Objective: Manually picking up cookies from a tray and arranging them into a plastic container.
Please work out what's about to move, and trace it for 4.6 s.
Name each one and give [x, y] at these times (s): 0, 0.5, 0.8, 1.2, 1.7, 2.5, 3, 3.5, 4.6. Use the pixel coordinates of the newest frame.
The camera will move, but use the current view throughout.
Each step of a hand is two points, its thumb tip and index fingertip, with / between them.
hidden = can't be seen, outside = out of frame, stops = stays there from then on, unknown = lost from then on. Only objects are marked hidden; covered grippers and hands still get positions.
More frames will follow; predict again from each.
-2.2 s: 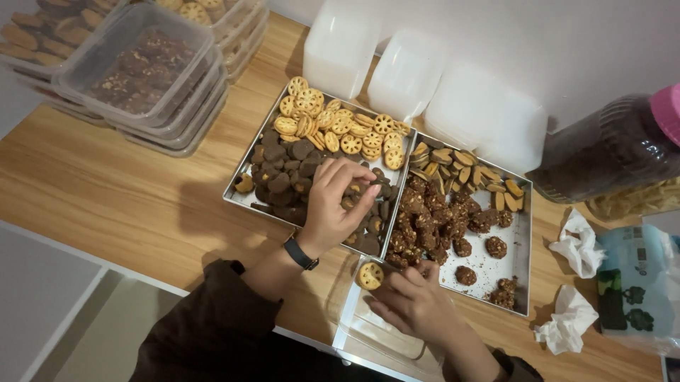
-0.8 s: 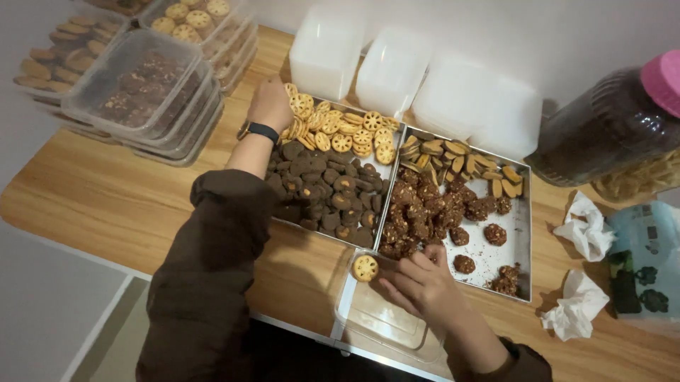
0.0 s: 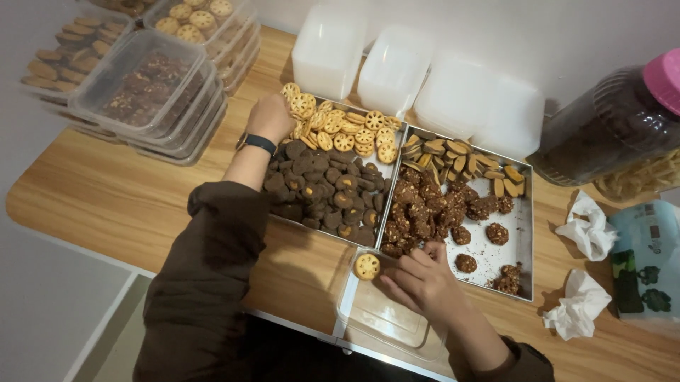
round yellow sandwich cookie: hidden hidden hidden [404, 191] [426, 243] [438, 242] [436, 238] [429, 242] [418, 250]
round yellow sandwich cookie: hidden hidden hidden [398, 192] [418, 238] [390, 200] [365, 174] [368, 208] [366, 205]
left hand: [282, 122]/[285, 123] [309, 131]/[289, 111] [292, 126]/[286, 109] [394, 192]/[390, 166] [414, 249]/[420, 226] [384, 204]/[389, 188] [362, 178]/[366, 164] [380, 212]/[386, 201] [410, 254]/[418, 241]
right hand: [385, 280]/[385, 274] [383, 281]/[386, 275] [386, 279]/[387, 275] [418, 255]/[437, 233] [415, 257]/[431, 223] [431, 260]/[437, 225] [431, 257]/[439, 221] [428, 260]/[436, 228] [425, 265]/[427, 248]

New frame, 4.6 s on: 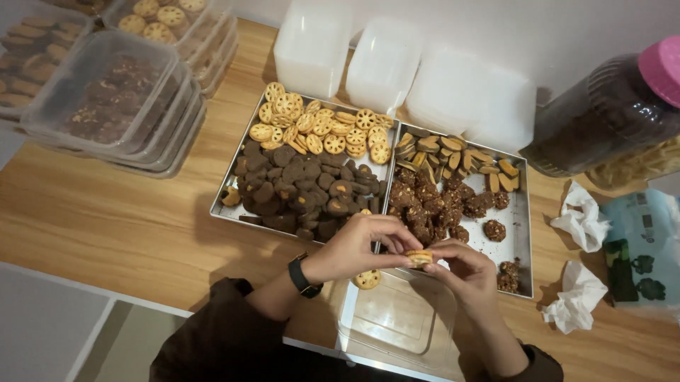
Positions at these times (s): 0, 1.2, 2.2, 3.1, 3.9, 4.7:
round yellow sandwich cookie: [420, 257] [389, 284] [385, 283] [389, 286] stops
round yellow sandwich cookie: [364, 213] hidden [365, 220] [416, 257] [434, 248] [431, 251]
left hand: [413, 263]/[421, 249] [384, 204]/[382, 191] [371, 236]/[374, 204] [412, 271]/[415, 241] [324, 137]/[325, 117] [319, 124]/[317, 114]
right hand: [426, 270]/[428, 253] [394, 301]/[392, 298] [387, 301]/[385, 298] [444, 270]/[447, 250] [445, 254]/[451, 231] [441, 256]/[445, 233]

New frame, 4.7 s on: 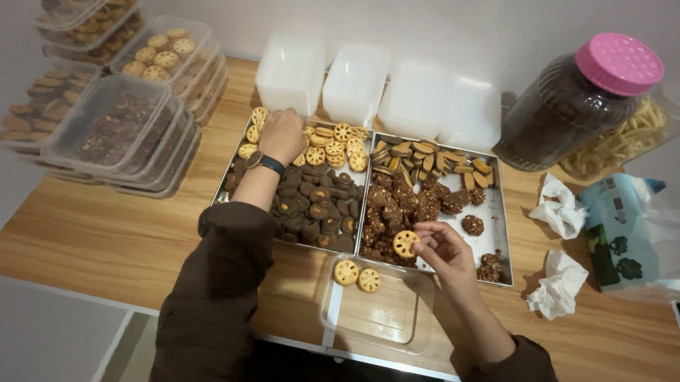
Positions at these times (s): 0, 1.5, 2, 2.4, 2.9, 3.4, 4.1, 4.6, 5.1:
left hand: [302, 140]/[300, 131] [383, 240]/[398, 234] [380, 236]/[397, 230] [384, 244]/[395, 228] [390, 247]/[399, 221] [389, 245]/[399, 224] [392, 247]/[399, 231] [397, 252]/[400, 241] [396, 254]/[400, 241]
right hand: [415, 248]/[418, 226] [405, 266]/[406, 263] [404, 264]/[401, 258] [407, 256]/[409, 244] [408, 253]/[407, 228] [408, 254]/[406, 231] [407, 257]/[406, 234] stops

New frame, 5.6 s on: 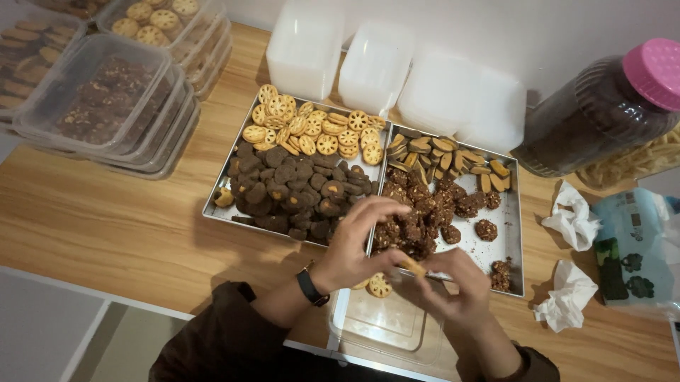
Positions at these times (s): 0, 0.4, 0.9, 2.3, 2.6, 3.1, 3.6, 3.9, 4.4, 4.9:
round yellow sandwich cookie: [413, 266] [387, 284] [382, 282] stops
round yellow sandwich cookie: hidden hidden hidden hidden hidden hidden hidden hidden [379, 126] [418, 253]
left hand: [401, 254]/[408, 212] [381, 231]/[392, 200] [382, 231]/[394, 205] [384, 232]/[395, 211] [384, 233]/[397, 211] [392, 221]/[394, 205] [337, 119]/[339, 117] [330, 106]/[334, 119] [385, 133]/[377, 127] [409, 255]/[416, 242]
right hand: [419, 276]/[419, 269] [394, 296]/[395, 290] [385, 301]/[389, 291] [380, 302]/[380, 293] [380, 301]/[380, 291] [380, 303]/[388, 296] [388, 296]/[394, 292] [392, 293]/[399, 289] [406, 286]/[406, 283] [425, 271]/[424, 248]

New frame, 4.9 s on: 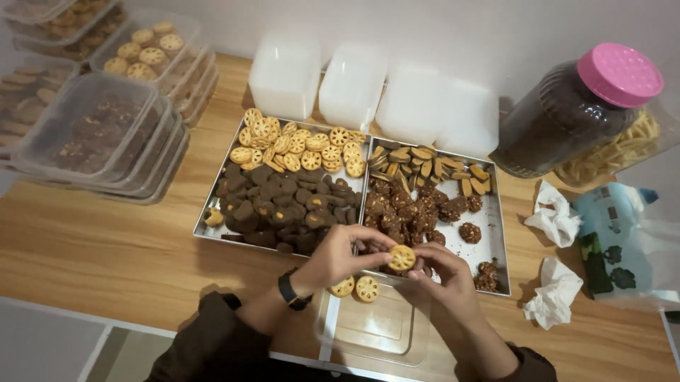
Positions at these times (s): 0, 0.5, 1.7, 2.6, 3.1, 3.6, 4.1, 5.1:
round yellow sandwich cookie: [402, 258] [403, 268] [395, 295] [385, 300] stops
left hand: [391, 260]/[397, 247] [399, 272]/[399, 263] [375, 310]/[395, 265] [364, 311]/[397, 262] [363, 309]/[399, 259] [365, 310]/[399, 258] [380, 301]/[392, 238] [304, 150]/[291, 158]
right hand: [410, 276]/[408, 254] [406, 275]/[403, 263] [397, 310]/[400, 300] [386, 309]/[391, 304] [386, 313]/[386, 304] [385, 311]/[385, 303] [387, 321]/[385, 299] [392, 310]/[390, 296]

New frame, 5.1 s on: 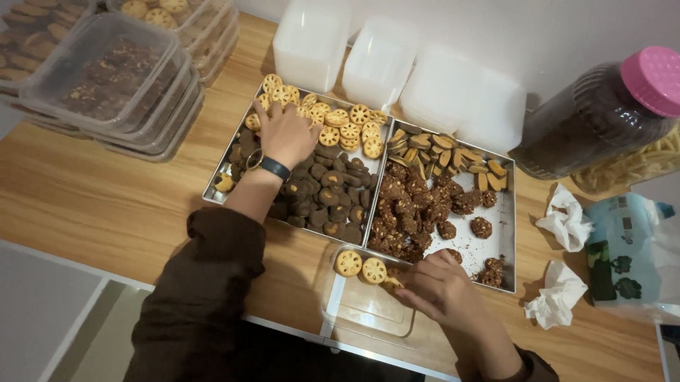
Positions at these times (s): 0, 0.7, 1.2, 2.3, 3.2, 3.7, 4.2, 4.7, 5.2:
round yellow sandwich cookie: hidden hidden [421, 254] [404, 278] [394, 279] stops
left hand: [323, 123]/[307, 131] [320, 114]/[302, 140] [401, 269]/[427, 260] [376, 303]/[410, 238] [375, 301]/[411, 237] [374, 299]/[408, 238] stops
right hand: [398, 293]/[398, 280] [404, 287]/[400, 278] [433, 268]/[430, 250] [410, 291]/[415, 278] [395, 295]/[401, 290] [391, 295]/[396, 286] stops

